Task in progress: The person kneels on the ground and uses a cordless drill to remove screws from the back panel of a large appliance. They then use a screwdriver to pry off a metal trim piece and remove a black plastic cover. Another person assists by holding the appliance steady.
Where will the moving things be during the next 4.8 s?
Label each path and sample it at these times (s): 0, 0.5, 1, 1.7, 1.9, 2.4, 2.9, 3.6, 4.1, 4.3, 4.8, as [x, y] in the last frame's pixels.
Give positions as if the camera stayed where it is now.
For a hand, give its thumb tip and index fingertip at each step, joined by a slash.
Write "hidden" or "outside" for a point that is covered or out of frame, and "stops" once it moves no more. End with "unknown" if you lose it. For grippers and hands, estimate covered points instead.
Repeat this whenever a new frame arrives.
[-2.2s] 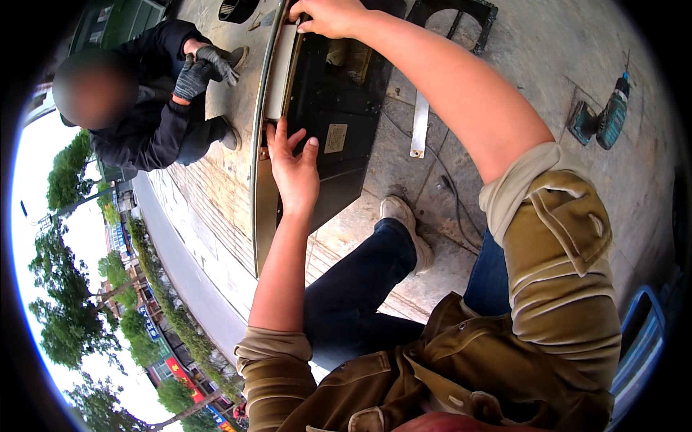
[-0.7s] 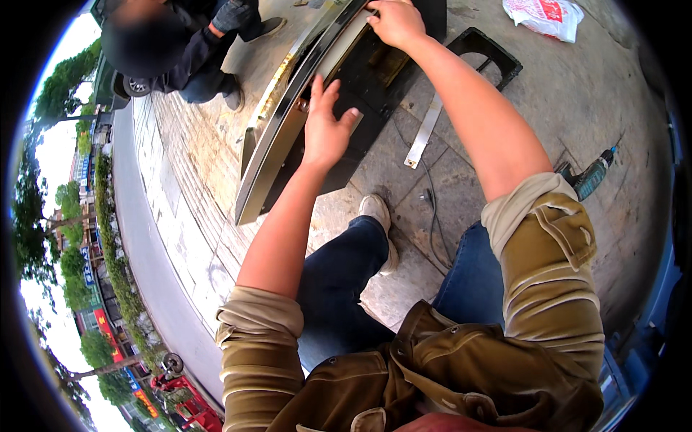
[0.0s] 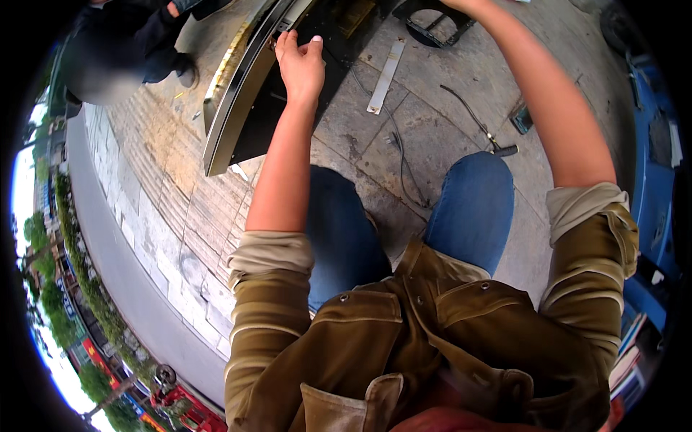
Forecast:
long off-white rectangular panel: [297, 11] outside outside outside outside outside outside outside outside outside outside
left hand: [318, 37]/[295, 33] [319, 31]/[301, 23] [305, 31]/[283, 24] [290, 21]/[279, 22] [289, 19]/[281, 20] [305, 24]/[295, 20] [302, 22]/[274, 14] [302, 25]/[289, 18] [299, 28]/[281, 20] [295, 33]/[283, 27] [335, 50]/[318, 37]

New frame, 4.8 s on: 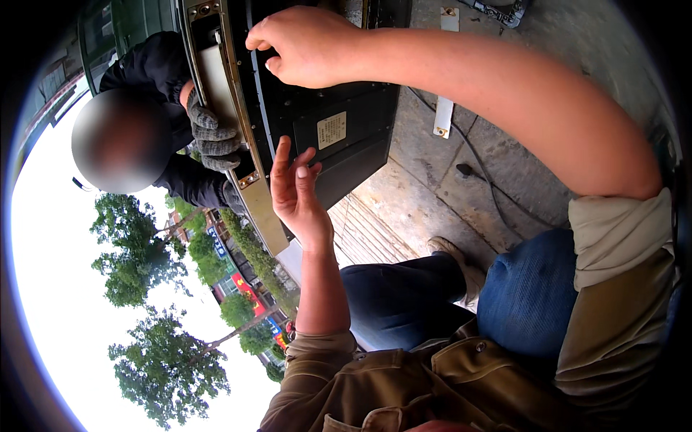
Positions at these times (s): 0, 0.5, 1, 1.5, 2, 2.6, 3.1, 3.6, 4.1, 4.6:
long off-white rectangular panel: [220, 95] [220, 95] [220, 95] [220, 95] [220, 95] [220, 95] [220, 95] [234, 95] [236, 84] [236, 86]
left hand: [302, 165]/[282, 144] [344, 152]/[331, 129] [353, 160]/[344, 140] [350, 174]/[342, 155] [340, 169]/[333, 151] [312, 153]/[294, 132] [307, 145]/[281, 128] [285, 142]/[256, 133] [293, 138]/[259, 134] [293, 132]/[257, 121]
right hand: [282, 65]/[269, 59] [297, 70]/[283, 56] [296, 67]/[284, 56] [289, 82]/[279, 72] [295, 84]/[286, 69] [249, 46]/[241, 27] [245, 33]/[234, 14] [236, 37]/[227, 10] [245, 13]/outside [241, 8]/outside

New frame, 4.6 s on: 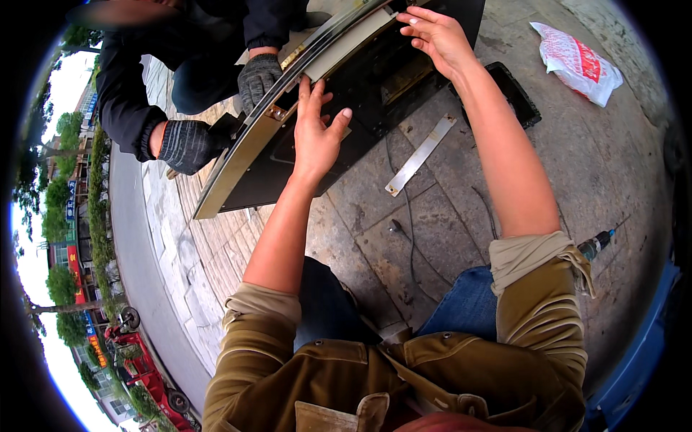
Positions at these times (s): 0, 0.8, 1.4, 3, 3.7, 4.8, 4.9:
long off-white rectangular panel: [346, 45] [347, 45] [342, 48] [327, 38] [332, 45] [333, 53] [333, 52]
left hand: [346, 111]/[321, 80] [332, 112]/[307, 92] [337, 107]/[304, 85] [302, 100]/[290, 80] [312, 103]/[288, 83] [316, 97]/[303, 83] [314, 96]/[299, 83]
right hand: [411, 20]/[407, 10] [404, 20]/[404, 4] [389, 26]/[391, 13] [373, 24]/[372, 28] [392, 22]/[395, 23] [378, 25]/[384, 24] [379, 25]/[385, 24]

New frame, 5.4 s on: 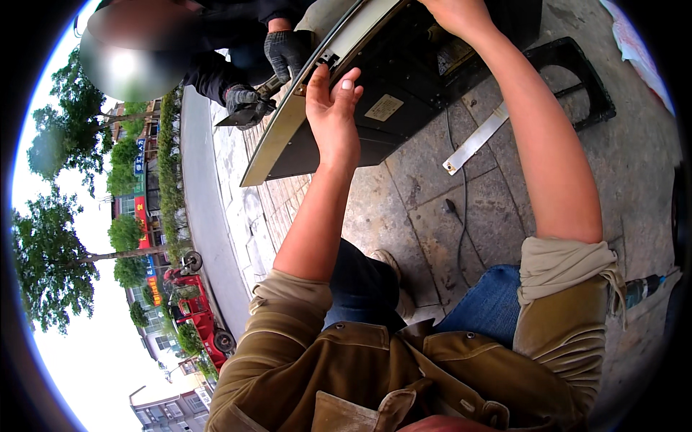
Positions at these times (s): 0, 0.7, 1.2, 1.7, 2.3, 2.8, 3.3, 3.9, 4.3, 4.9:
long off-white rectangular panel: [362, 24] [361, 25] [362, 24] [358, 27] [364, 24] [375, 16] stops
left hand: [347, 78]/[330, 65] [348, 83]/[333, 71] [356, 78]/[333, 58] [354, 76]/[334, 58] [355, 75]/[340, 57] [353, 70]/[342, 57] [345, 61]/[346, 54] [361, 81]/[336, 63] [360, 77]/[338, 60] [361, 76]/[342, 61]

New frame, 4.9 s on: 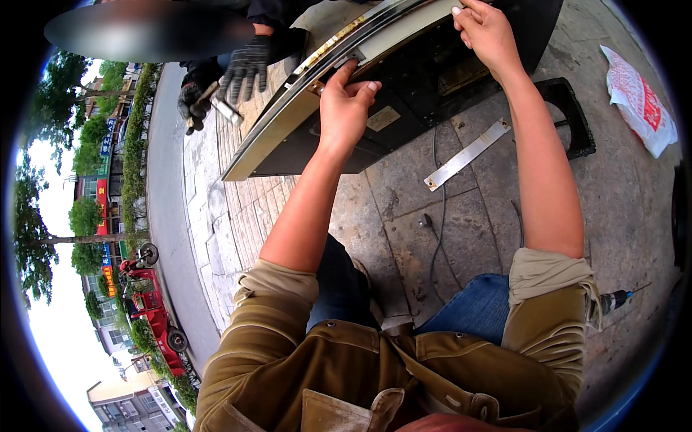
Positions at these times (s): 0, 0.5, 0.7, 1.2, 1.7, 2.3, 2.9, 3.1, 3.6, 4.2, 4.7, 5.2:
long off-white rectangular panel: [404, 28] [397, 29] [402, 23] [403, 19] [398, 19] [397, 18] [397, 16] [397, 18] [395, 15] [393, 19] [391, 22] [387, 19]
left hand: [374, 84]/[354, 66] [369, 70]/[352, 61] [365, 64]/[354, 61] [358, 55]/[353, 56] [357, 54]/[352, 55] [353, 57]/[348, 53] [352, 53]/[346, 50] [352, 55]/[346, 52] [351, 53]/[346, 52] [352, 59]/[350, 56] [353, 56]/[349, 58] [353, 53]/[345, 54]
right hand: [455, 10]/outside [452, 6]/[452, 0] [462, 6]/[465, 0] [457, 12]/[464, 7] [447, 9]/outside [448, 10]/[450, 9] [453, 5]/[446, 4] [451, 3]/outside [443, 0]/[439, 4] [442, 4]/[444, 5] [439, 4]/outside outside/[430, 1]

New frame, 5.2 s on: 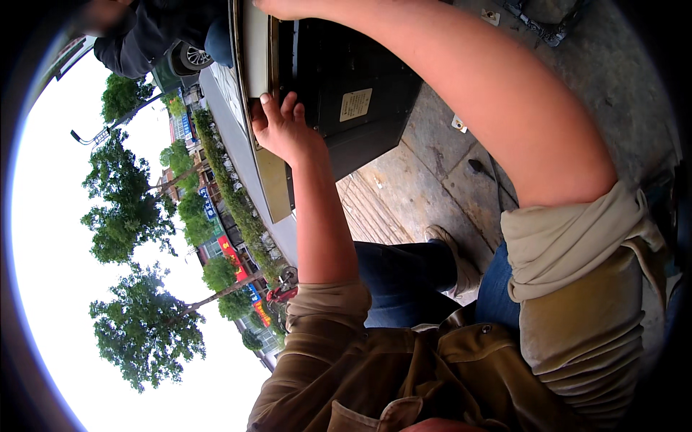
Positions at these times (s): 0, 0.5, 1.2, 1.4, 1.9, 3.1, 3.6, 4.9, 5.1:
long off-white rectangular panel: [256, 48] [258, 40] [257, 46] [258, 48] [260, 52] [267, 72] [265, 67] stops
left hand: [264, 95]/[263, 96] [265, 92]/[266, 98] [266, 90]/[265, 99] [264, 94]/[263, 102] [279, 97]/[269, 96] [303, 114]/[267, 110] [310, 115]/[277, 110] [313, 111]/[282, 101] [323, 115]/[284, 100]
right hand: outside outside outside outside outside [266, 22]/[275, 12] outside [291, 30]/[286, 24] [305, 39]/[280, 6]

